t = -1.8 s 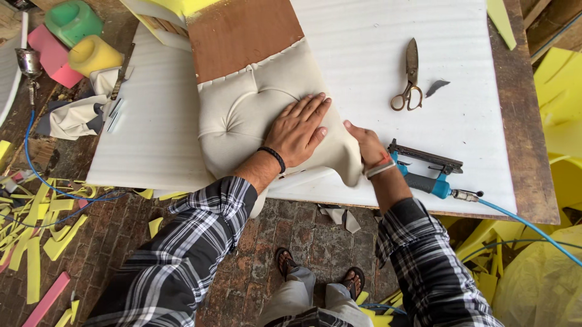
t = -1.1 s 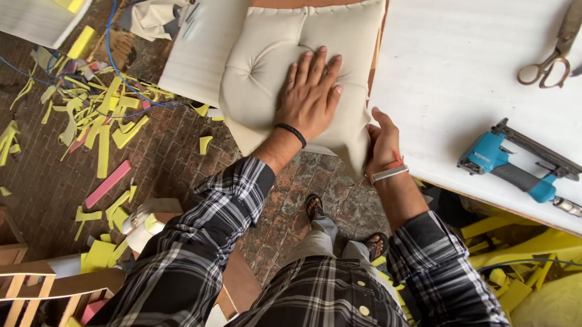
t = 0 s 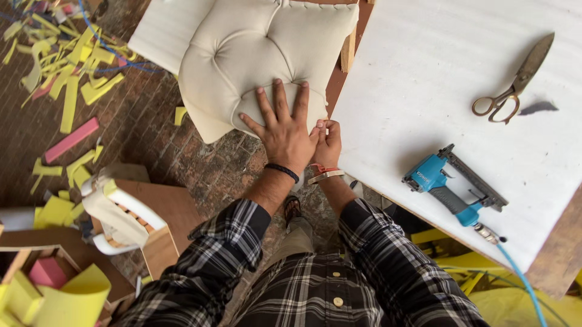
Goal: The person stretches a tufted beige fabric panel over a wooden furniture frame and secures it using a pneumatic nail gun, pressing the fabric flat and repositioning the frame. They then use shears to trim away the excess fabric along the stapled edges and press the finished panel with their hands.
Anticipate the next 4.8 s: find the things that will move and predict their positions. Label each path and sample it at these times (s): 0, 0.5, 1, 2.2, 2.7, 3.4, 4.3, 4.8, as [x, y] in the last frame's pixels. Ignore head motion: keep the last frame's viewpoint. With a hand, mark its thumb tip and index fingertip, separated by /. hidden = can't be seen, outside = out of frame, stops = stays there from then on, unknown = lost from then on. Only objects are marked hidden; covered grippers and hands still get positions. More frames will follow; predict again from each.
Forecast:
blue pneumatic nail gun: [447, 186] [441, 173] [351, 125] [369, 140] [419, 168] [419, 168] [419, 168] [408, 153]
left hand: [318, 129]/[303, 84] [306, 125]/[295, 75] [306, 122]/[295, 72] [302, 142]/[301, 78] [302, 113]/[308, 79] [312, 153]/[321, 137] [320, 108]/[314, 88] [313, 100]/[308, 88]
right hand: [321, 121]/[320, 126] [405, 191]/[452, 158] [338, 129]/[340, 129] [352, 149]/[364, 147] [320, 178]/[327, 163] [343, 138]/[337, 129] [317, 121]/[321, 113] [389, 169]/[413, 139]

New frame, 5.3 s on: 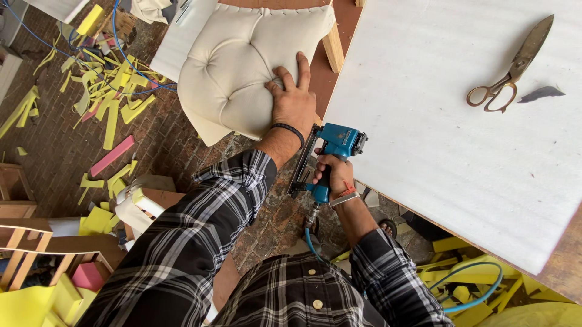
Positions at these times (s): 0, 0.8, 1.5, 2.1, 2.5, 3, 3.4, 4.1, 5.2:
blue pneumatic nail gun: [331, 154] [337, 162] [323, 155] [324, 161] [328, 168] [311, 192] [314, 184] [292, 176] [408, 159]
left hand: [305, 105]/[300, 94] [294, 136]/[289, 126] [295, 123]/[296, 100] [279, 125]/[284, 90] [282, 127]/[289, 90] [299, 139]/[304, 110] [308, 122]/[319, 109] [269, 119]/[293, 95] [292, 113]/[271, 75]
right hand: [321, 158]/[316, 152] [329, 161]/[322, 156] [314, 159]/[308, 151] [316, 165]/[310, 160] [322, 168]/[318, 164] [322, 207]/[330, 180] [332, 191]/[334, 167] [311, 183]/[312, 161] [403, 174]/[426, 150]

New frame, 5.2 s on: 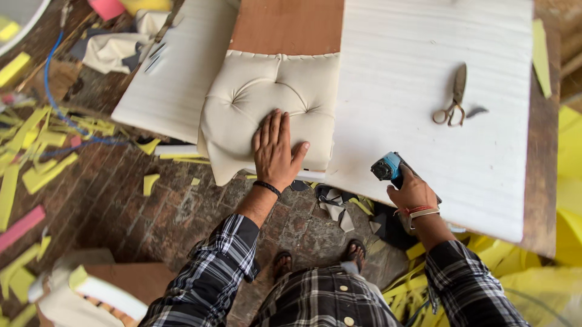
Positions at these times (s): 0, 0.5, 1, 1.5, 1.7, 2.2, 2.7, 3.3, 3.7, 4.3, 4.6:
blue pneumatic nail gun: [395, 173] [384, 154] [348, 129] stops
left hand: [307, 144]/[286, 114] [275, 127]/[265, 115] [292, 130]/[291, 131] [289, 132]/[285, 130] [289, 128]/[282, 127] [286, 127]/[278, 130] [285, 128]/[281, 126] [294, 125]/[289, 126] [298, 121]/[293, 125] [272, 139]/[269, 139] [275, 139]/[273, 141]
right hand: [390, 187]/[401, 165] [362, 148]/[362, 140] [309, 124]/[306, 121] [304, 125]/[304, 120] [299, 119]/[299, 113] [292, 113]/[293, 107] [298, 119]/[295, 115] [300, 123]/[299, 117] [307, 128]/[302, 122] stops

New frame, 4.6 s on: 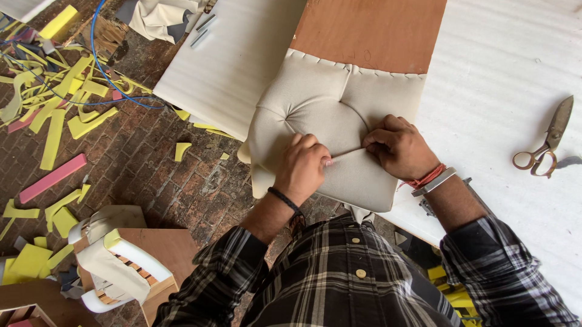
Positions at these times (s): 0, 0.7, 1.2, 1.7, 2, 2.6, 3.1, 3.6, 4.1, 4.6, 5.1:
left hand: [328, 157]/[325, 158] [302, 142]/[306, 132] [307, 145]/[306, 148] [304, 142]/[302, 141] [306, 139]/[306, 126] [347, 159]/[344, 110] [324, 116]/[308, 81] [326, 145]/[319, 113] [341, 118]/[351, 114] [331, 117]/[340, 118] [324, 120]/[336, 119]
right hand: [371, 149]/[367, 145] [363, 164]/[375, 141] [320, 170]/[327, 167] [327, 170]/[330, 169] [340, 175]/[381, 157] [338, 186]/[370, 144] [334, 172]/[357, 130] [341, 165]/[363, 125] [337, 146]/[362, 123] [340, 150]/[351, 131] [331, 147]/[346, 128]

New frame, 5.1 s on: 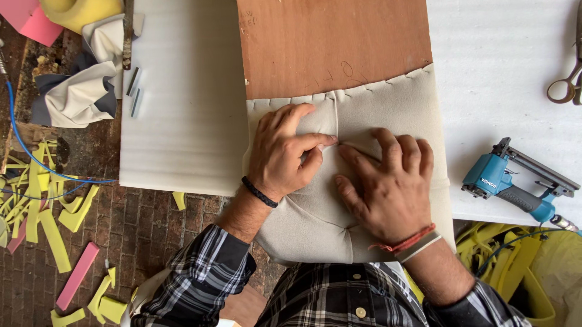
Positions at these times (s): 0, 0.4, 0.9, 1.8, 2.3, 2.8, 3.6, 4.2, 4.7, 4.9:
wooden furniture frame with tufted beige fabric: [340, 118] [340, 118] [340, 118] [340, 118] [340, 118] [340, 118] [338, 110] [388, 74] [464, 118] [456, 123]
left hand: [316, 148]/[330, 139] [324, 156]/[332, 141] [327, 140]/[323, 111] [281, 156]/[274, 124] [282, 150]/[277, 121] [279, 160]/[277, 133] [246, 175]/[258, 163] [438, 198]/[369, 96] [413, 240]/[462, 201] [404, 202]/[452, 197]
right hand: [340, 179]/[348, 148] [347, 182]/[343, 157] [343, 173]/[343, 153] [350, 141]/[348, 116] [352, 180]/[360, 141] [371, 218]/[372, 188] [392, 186]/[439, 144] [486, 146]/[457, 138] [517, 202]/[536, 164] [502, 208]/[540, 164]

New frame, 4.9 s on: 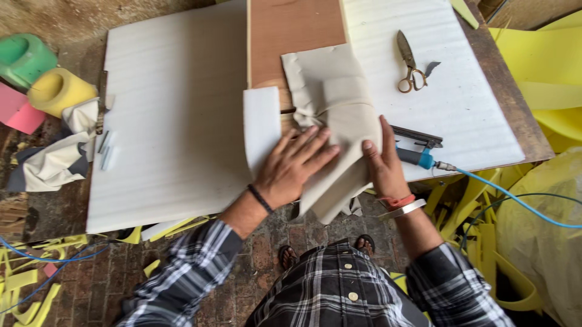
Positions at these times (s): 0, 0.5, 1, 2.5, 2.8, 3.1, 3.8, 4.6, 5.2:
blue pneumatic nail gun: [414, 151] [414, 151] [395, 147] [368, 204] [366, 170] [364, 154] [392, 82] [353, 118] [420, 145]
left hand: [314, 165]/[336, 146] [319, 166]/[316, 168] [292, 166]/[304, 170] [325, 192]/[325, 192] [326, 192]/[326, 192] [327, 193]/[327, 191] [329, 179]/[322, 163] [325, 159]/[314, 147] [322, 163]/[307, 161]
right hand: [364, 142]/[380, 115] [387, 154]/[390, 143] [389, 168]/[397, 137] [349, 232]/[357, 220] [346, 195]/[355, 203] [345, 180]/[356, 188] [389, 126]/[399, 95] [363, 149]/[366, 121] [387, 171]/[404, 161]

